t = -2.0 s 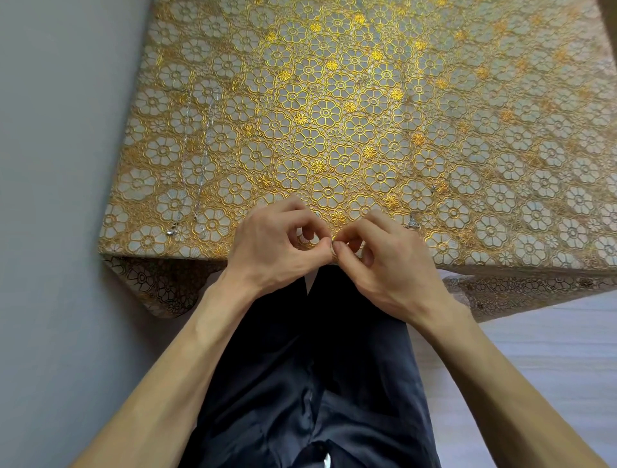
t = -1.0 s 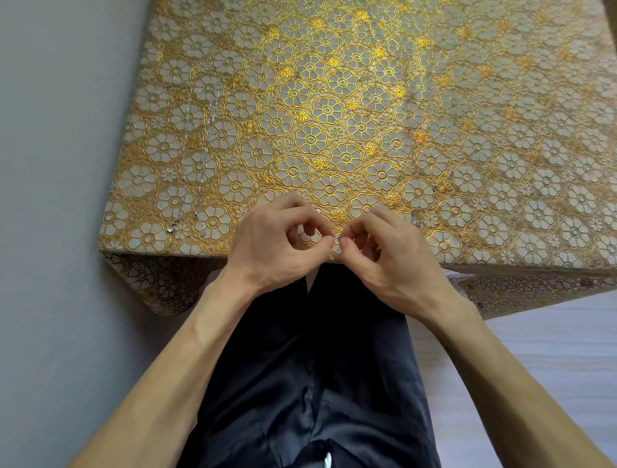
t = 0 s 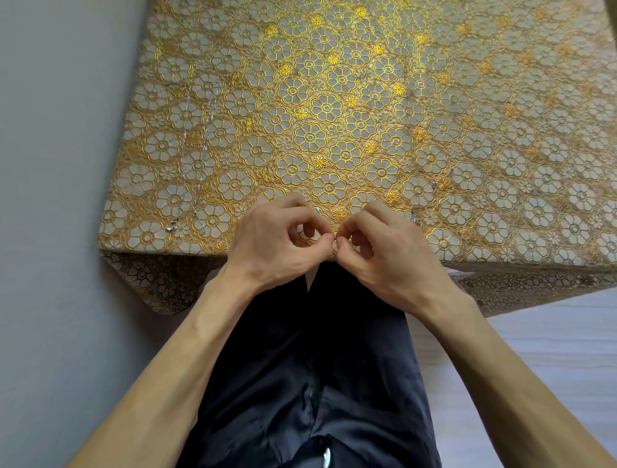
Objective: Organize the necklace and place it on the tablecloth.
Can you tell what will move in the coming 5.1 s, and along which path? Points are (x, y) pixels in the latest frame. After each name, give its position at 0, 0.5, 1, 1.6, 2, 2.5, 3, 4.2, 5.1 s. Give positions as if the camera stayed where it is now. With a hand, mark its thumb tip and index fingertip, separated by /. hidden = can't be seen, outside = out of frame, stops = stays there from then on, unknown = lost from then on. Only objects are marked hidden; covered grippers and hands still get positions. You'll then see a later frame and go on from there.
left hand: (335, 232)/(333, 235) (338, 233)/(335, 235) (333, 229)/(329, 232) (335, 229)/(333, 232) (338, 232)/(332, 235) (338, 233)/(332, 232) (330, 228)/(329, 227) (332, 227)/(329, 224) (334, 232)/(332, 228)

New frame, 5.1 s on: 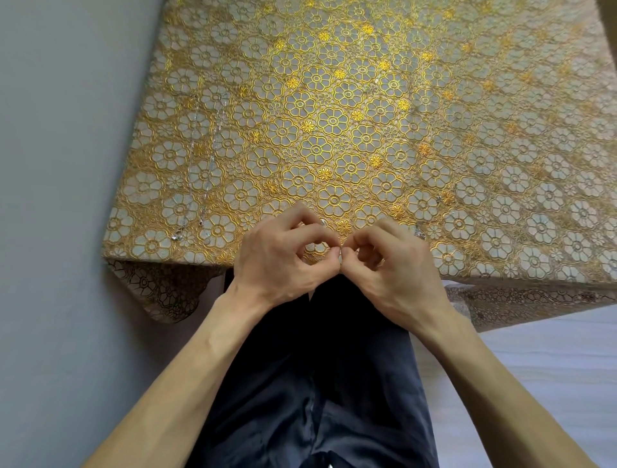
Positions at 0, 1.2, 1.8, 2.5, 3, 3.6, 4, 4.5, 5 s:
thin silver necklace: (340, 253) (342, 250) (341, 247) (341, 255) (342, 246) (342, 246) (345, 251) (351, 242) (349, 243)
left hand: (339, 245)/(337, 241) (341, 244)/(337, 240) (336, 239)/(339, 237) (342, 247)/(338, 246) (340, 242)/(338, 244) (341, 244)/(336, 244) (347, 243)/(342, 244) (348, 241)/(345, 244) (352, 240)/(347, 241)
right hand: (344, 248)/(347, 248) (346, 247)/(348, 250) (350, 248)/(352, 248) (346, 248)/(349, 249) (349, 239)/(348, 240) (347, 242)/(348, 244) (344, 246)/(349, 242) (349, 236)/(356, 254) (353, 241)/(349, 240)

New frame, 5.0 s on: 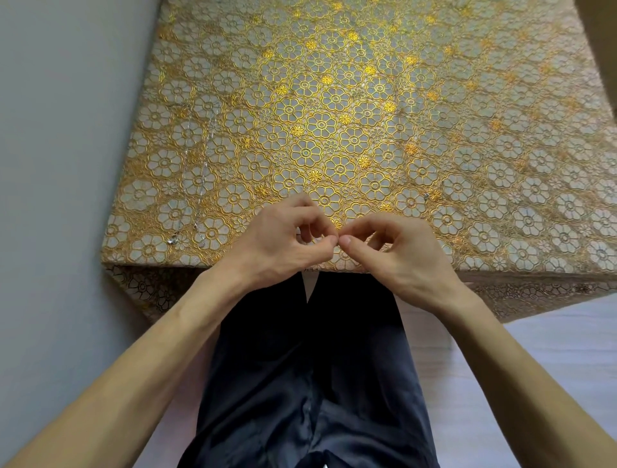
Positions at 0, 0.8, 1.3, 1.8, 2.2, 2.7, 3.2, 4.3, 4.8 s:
right hand: (342, 238)/(338, 238) (340, 238)/(346, 241) (340, 237)/(344, 241) (335, 242)/(346, 251) (340, 244)/(352, 249) (342, 239)/(350, 238) (342, 235)/(351, 230) (344, 233)/(358, 228) (349, 245)/(345, 247)

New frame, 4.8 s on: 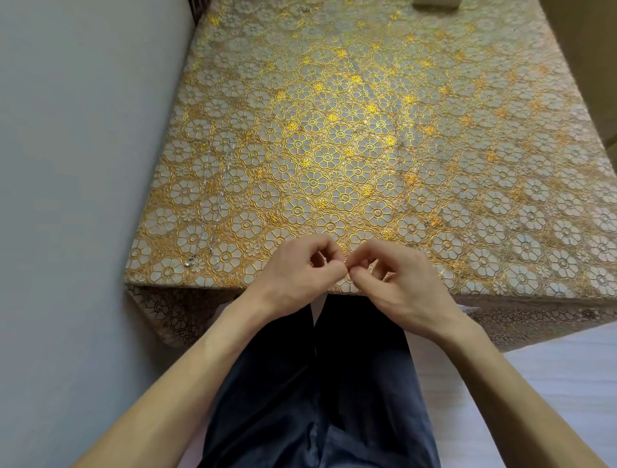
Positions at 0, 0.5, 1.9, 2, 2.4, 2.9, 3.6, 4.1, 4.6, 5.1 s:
thin silver necklace: (347, 268) (348, 261) (351, 253) (350, 254) (348, 254) (348, 261) (365, 242) (360, 243) (360, 250) (360, 248)
left hand: (345, 265)/(340, 270) (337, 240)/(339, 240) (337, 239)/(327, 224) (334, 238)/(325, 223) (330, 236)/(326, 226) (328, 239)/(335, 235) (337, 231)/(346, 234) (336, 233)/(340, 241) (326, 231)/(331, 234) (312, 230)/(321, 233)
right hand: (353, 269)/(349, 270) (351, 263)/(354, 268) (358, 253)/(355, 256) (357, 252)/(355, 257) (361, 251)/(357, 255) (361, 262)/(355, 267) (385, 245)/(381, 248) (384, 242)/(371, 241) (381, 242)/(382, 249) (384, 242)/(397, 263)

